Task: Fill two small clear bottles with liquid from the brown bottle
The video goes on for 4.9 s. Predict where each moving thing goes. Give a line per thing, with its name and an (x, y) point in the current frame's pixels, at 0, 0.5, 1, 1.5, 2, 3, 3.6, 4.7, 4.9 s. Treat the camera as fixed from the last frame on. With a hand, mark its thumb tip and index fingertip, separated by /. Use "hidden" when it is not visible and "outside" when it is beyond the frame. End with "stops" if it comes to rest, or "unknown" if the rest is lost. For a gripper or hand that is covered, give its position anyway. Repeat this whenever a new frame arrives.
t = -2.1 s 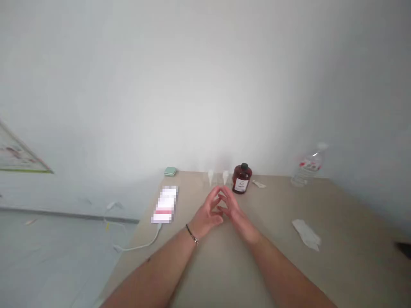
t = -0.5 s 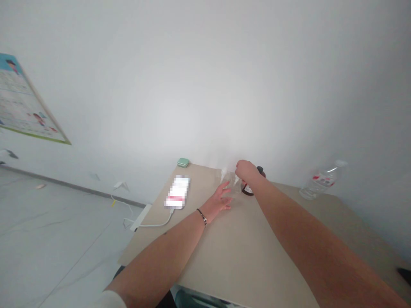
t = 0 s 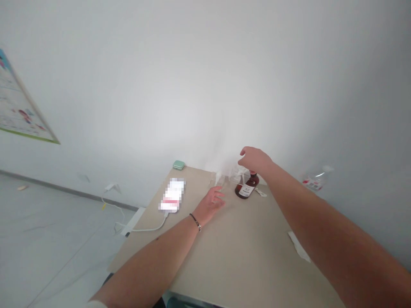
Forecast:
small clear bottle: (241, 178) (233, 210) stops
white pump cap: (242, 169) (230, 203) (233, 201) stops
left hand: (227, 201)/(222, 188) (230, 217)/(225, 190) (232, 218)/(230, 193) (234, 219)/(230, 192) (234, 218)/(237, 196) stops
right hand: (242, 163)/(241, 156) (236, 196)/(232, 189) (229, 205)/(228, 198) (232, 203)/(232, 200) (235, 203)/(230, 198) (235, 204)/(233, 200) stops

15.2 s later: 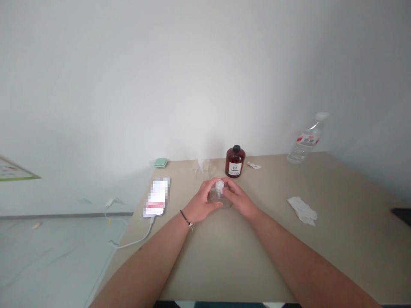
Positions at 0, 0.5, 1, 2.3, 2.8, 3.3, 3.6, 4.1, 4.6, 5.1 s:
white pump cap: (220, 186) (220, 185) (220, 184) (220, 185) (220, 185) (220, 185) (220, 185) (220, 185) (223, 176) (223, 172)
left hand: (221, 204)/(219, 179) (221, 204)/(219, 180) (221, 204)/(220, 179) (221, 203)/(219, 179) (221, 204)/(219, 180) (221, 204)/(219, 180) (221, 204)/(219, 180) (222, 204)/(215, 176) (222, 205)/(207, 172) (221, 206)/(209, 173)
right hand: (221, 189)/(217, 184) (220, 189)/(218, 184) (221, 188)/(217, 183) (221, 189)/(217, 182) (220, 190)/(218, 184) (220, 189)/(217, 184) (220, 189)/(217, 185) (218, 190)/(218, 180) (220, 178)/(222, 174) (220, 174)/(223, 172)

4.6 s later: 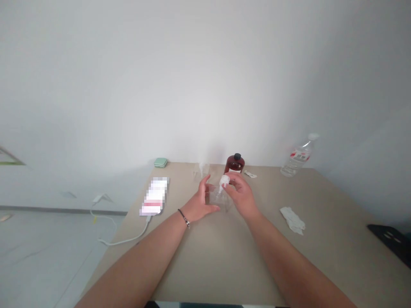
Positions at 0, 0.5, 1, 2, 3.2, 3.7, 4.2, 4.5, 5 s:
small clear bottle: (219, 198) (215, 198) (215, 198) (218, 197) (219, 198) (217, 198) (217, 198) (218, 199) (210, 189)
white pump cap: (224, 181) (211, 179) (204, 182) (250, 178) (250, 183) (245, 184) (236, 185) (228, 186) (228, 186)
brown bottle with white label: (234, 167) (234, 167) (234, 167) (234, 167) (234, 167) (234, 167) (234, 167) (231, 171) (236, 178)
black bottle cap: (238, 157) (238, 157) (238, 157) (238, 157) (238, 157) (238, 157) (238, 157) (238, 155) (249, 159)
left hand: (220, 209)/(208, 175) (219, 209)/(210, 177) (219, 210)/(211, 177) (219, 209)/(212, 180) (220, 211)/(214, 181) (221, 212)/(212, 179) (220, 211)/(212, 179) (220, 212)/(212, 179) (214, 199)/(202, 174)
right hand: (222, 182)/(223, 179) (223, 179)/(224, 177) (219, 181)/(220, 176) (253, 183)/(251, 178) (252, 185)/(253, 175) (236, 185)/(236, 172) (238, 160)/(240, 149) (231, 156)/(235, 156) (240, 159)/(243, 160)

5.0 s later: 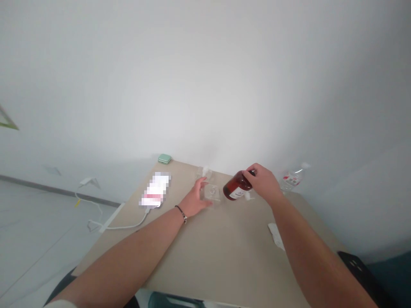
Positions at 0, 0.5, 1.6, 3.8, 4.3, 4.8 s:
brown bottle with white label: (237, 187) (226, 219) (218, 217) hidden (219, 216) (220, 216)
black bottle cap: (252, 173) (237, 204) (226, 202) (228, 202) (229, 202) (233, 198)
left hand: (213, 203)/(206, 178) (215, 201)/(210, 181) (222, 230)/(224, 202) unknown
right hand: (244, 171)/(246, 173) (229, 201)/(230, 205) (216, 200)/(224, 201) (224, 201)/(217, 192) (228, 206)/(217, 200) (233, 201)/(223, 198)

